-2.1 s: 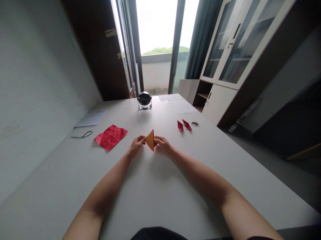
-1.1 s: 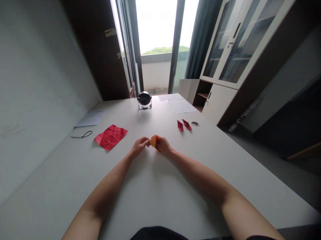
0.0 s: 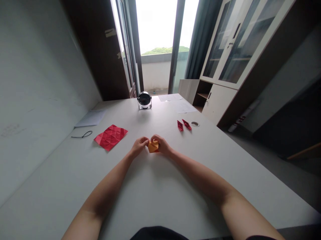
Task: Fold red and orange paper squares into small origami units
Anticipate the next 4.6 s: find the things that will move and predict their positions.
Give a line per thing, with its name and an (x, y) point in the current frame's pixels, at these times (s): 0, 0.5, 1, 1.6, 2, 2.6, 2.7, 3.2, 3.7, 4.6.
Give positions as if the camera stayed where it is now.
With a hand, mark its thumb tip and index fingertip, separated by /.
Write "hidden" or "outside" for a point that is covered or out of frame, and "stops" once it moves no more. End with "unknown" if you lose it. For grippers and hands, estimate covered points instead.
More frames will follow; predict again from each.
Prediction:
orange origami paper: (153, 146) (152, 145) (148, 142) (149, 141) (152, 137) (154, 141) (153, 142) (152, 147) (154, 145) (151, 139)
left hand: (150, 141)/(150, 142) (148, 140)/(148, 141) (146, 137)/(145, 136) (146, 138)/(145, 138) (148, 140)/(149, 138) (149, 143)/(150, 142) (148, 144)/(150, 142) (150, 142)/(149, 141) (152, 144)/(151, 145) (148, 139)/(148, 140)
right hand: (153, 146)/(153, 144) (153, 145)/(151, 143) (152, 143)/(151, 142) (152, 142)/(151, 141) (156, 139)/(155, 138) (155, 137)/(154, 134) (155, 137)/(154, 134) (152, 141)/(153, 142) stops

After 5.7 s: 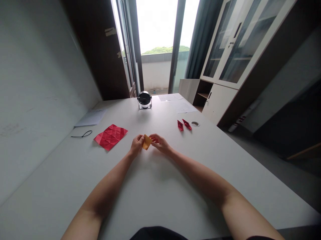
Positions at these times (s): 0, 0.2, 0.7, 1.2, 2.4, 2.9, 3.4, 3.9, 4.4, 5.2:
orange origami paper: (146, 142) (147, 142) (148, 143) (152, 138) (152, 139) (152, 141) (151, 143) (150, 143) (152, 143) (153, 142)
left hand: (145, 136)/(145, 139) (145, 136)/(145, 139) (146, 138)/(146, 137) (151, 141)/(148, 139) (148, 141)/(150, 137) (148, 140)/(150, 140) (148, 140)/(149, 141) (147, 138)/(148, 140) (148, 139)/(148, 142) (149, 142)/(150, 144)
right hand: (151, 143)/(150, 138) (152, 144)/(149, 137) (152, 145)/(149, 143) (155, 139)/(154, 138) (154, 139)/(151, 136) (152, 140)/(149, 138) (153, 141)/(149, 136) (153, 139)/(154, 141) (154, 137)/(156, 141) unknown

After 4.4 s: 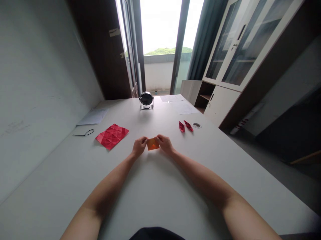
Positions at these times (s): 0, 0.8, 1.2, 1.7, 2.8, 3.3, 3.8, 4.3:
orange origami paper: (153, 143) (154, 143) (156, 146) (154, 138) (151, 135) stops
left hand: (149, 140)/(149, 142) (151, 142)/(151, 145) (152, 145)/(151, 149) (151, 141)/(152, 142) (149, 138)/(148, 142) (149, 139)/(150, 138) stops

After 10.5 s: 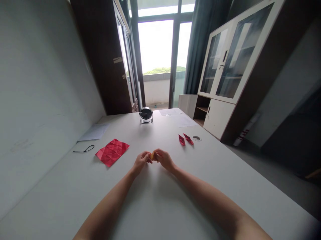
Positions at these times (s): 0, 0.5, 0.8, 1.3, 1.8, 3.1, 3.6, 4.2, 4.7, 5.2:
orange origami paper: (153, 156) (154, 157) (151, 156) (151, 156) (149, 156) (151, 159) (150, 158) (148, 157) (145, 158) (147, 155)
left hand: (151, 154)/(152, 156) (151, 155)/(151, 155) (149, 154)/(148, 153) (149, 153)/(149, 155) (148, 153)/(148, 155) (150, 155)/(151, 156) (146, 152)/(146, 153) (143, 150)/(143, 152) (142, 150)/(142, 152) (140, 149)/(140, 150)
right hand: (155, 154)/(154, 156) (157, 151)/(153, 151) (153, 156)/(153, 154) (153, 157)/(155, 159) (153, 159)/(154, 162) (154, 156)/(154, 157) (156, 155)/(156, 156) (154, 159)/(152, 156) (150, 164)/(150, 165) (156, 158)/(156, 159)

